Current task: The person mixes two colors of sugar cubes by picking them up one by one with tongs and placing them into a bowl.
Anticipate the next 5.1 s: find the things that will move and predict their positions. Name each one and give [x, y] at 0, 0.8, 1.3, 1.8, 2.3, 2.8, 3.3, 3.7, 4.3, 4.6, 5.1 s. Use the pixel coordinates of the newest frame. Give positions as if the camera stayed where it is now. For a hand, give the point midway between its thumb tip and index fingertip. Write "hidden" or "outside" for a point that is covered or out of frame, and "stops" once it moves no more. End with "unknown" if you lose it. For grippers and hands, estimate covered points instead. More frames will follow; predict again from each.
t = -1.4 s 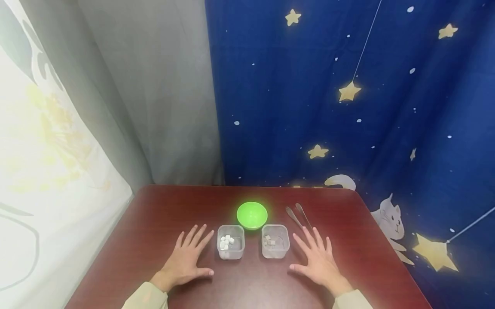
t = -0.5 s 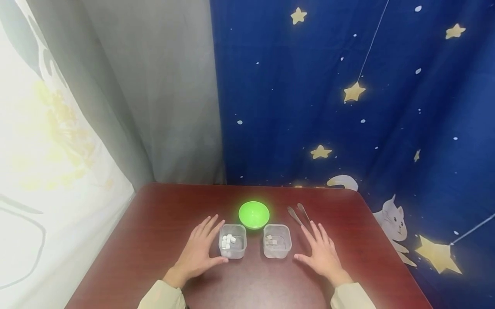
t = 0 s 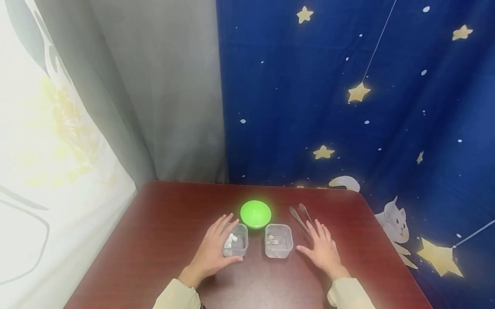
metal tongs: [303, 219] [303, 219] [304, 221] [305, 222] [307, 223] [305, 224] [304, 223] [307, 229] [302, 239] [298, 242] [294, 244]
left hand: [237, 240] [260, 247] [267, 252] [269, 250] [269, 245] [270, 243] [269, 240] [270, 241] stops
right hand: [298, 236] [303, 230] [305, 230] [307, 232] [309, 230] [308, 231] [309, 231] [313, 236] [307, 246] [301, 247] [297, 247]

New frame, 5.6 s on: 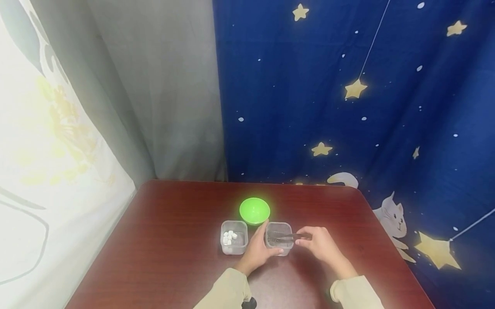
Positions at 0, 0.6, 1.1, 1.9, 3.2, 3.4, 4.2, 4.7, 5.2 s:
metal tongs: [291, 237] [291, 236] [297, 232] [292, 217] [293, 220] [294, 223] [292, 233] stops
brown sugar cube: [272, 238] [271, 235] [276, 231] [271, 214] [251, 214] stops
right hand: [292, 240] [295, 240] [300, 236] [296, 221] [297, 225] [299, 228] [296, 237] [293, 238] [289, 236]

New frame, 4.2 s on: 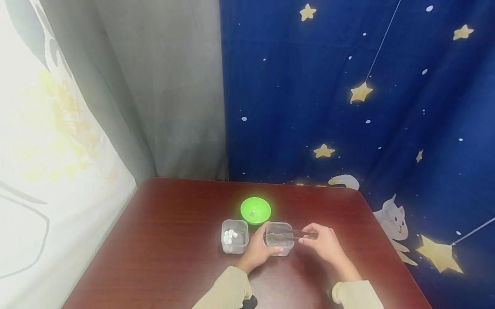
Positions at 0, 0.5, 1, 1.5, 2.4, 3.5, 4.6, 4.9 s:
metal tongs: [293, 234] [291, 236] [290, 235] [290, 236] [295, 233] [295, 220] [291, 220] [296, 225]
brown sugar cube: hidden hidden hidden [272, 237] [274, 232] [272, 215] [257, 215] [257, 215]
right hand: [297, 238] [294, 239] [291, 237] [291, 239] [297, 237] [298, 225] [294, 226] [299, 230]

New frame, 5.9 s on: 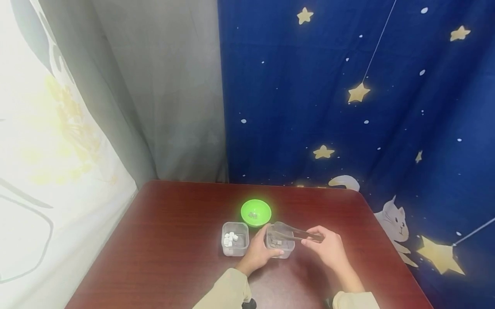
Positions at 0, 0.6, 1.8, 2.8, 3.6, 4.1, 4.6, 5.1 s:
metal tongs: [297, 234] [294, 236] [292, 237] [292, 238] [300, 228] [297, 221] [291, 213] [285, 211]
brown sugar cube: hidden hidden hidden [274, 242] [279, 228] [274, 218] [267, 211] [262, 209]
right hand: [301, 238] [298, 238] [293, 239] [293, 240] [301, 231] [300, 224] [294, 216] [288, 213]

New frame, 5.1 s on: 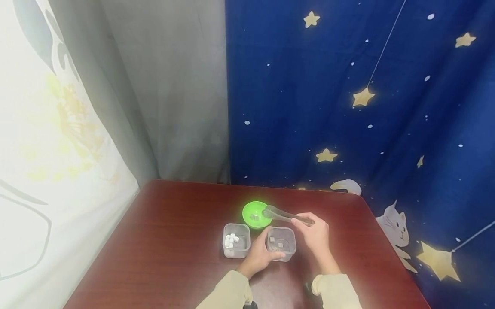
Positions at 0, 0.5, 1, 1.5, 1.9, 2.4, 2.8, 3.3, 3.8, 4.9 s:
metal tongs: [288, 216] [291, 219] [298, 230] [299, 238] [296, 241] [292, 242] [292, 243] [296, 240] [301, 237] [296, 222]
brown sugar cube: [265, 213] [252, 221] stops
brown sugar cube: [272, 239] [272, 239] [272, 239] [272, 239] [272, 239] [272, 239] [273, 240] [275, 238] [278, 233] [273, 217]
right hand: [291, 219] [294, 222] [300, 233] [301, 241] [298, 243] [293, 244] [292, 244] [297, 243] [301, 240] [298, 225]

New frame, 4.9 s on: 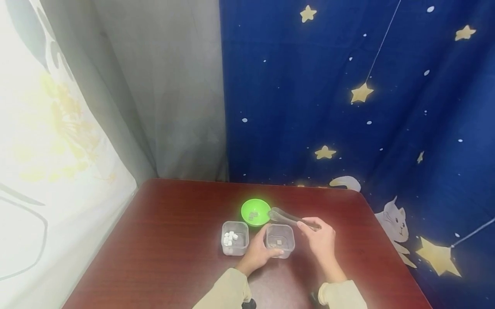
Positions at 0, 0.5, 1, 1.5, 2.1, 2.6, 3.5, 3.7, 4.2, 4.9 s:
metal tongs: [295, 219] [291, 217] [295, 222] [299, 230] [299, 233] [295, 234] [295, 235] [297, 233] [301, 229] [297, 218]
brown sugar cube: [279, 242] [279, 242] [279, 242] [279, 242] [279, 242] [279, 242] [279, 241] [279, 236] [279, 226] [274, 214]
right hand: [297, 223] [294, 220] [299, 225] [302, 233] [302, 234] [299, 233] [296, 235] [297, 233] [303, 229] [300, 218]

